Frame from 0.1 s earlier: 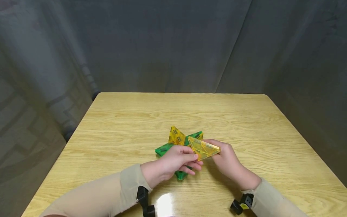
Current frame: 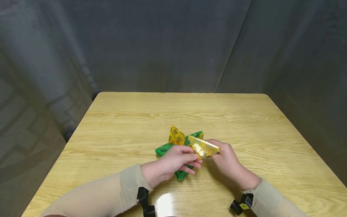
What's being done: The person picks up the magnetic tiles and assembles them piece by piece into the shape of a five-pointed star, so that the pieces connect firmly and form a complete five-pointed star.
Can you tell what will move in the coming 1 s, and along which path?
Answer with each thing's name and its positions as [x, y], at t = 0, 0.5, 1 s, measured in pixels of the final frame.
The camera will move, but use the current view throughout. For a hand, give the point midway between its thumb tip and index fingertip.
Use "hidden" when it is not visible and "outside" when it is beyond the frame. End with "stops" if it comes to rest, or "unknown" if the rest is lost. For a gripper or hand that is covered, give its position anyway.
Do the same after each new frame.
left hand: [202, 160] [196, 147] [200, 151]

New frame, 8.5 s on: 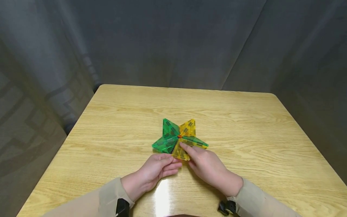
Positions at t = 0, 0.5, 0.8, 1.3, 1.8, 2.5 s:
left hand: [176, 159] [175, 160] [176, 161] [175, 161] [175, 161] [169, 159]
right hand: [186, 154] [184, 155] [184, 155] [184, 156] [184, 156] [194, 136]

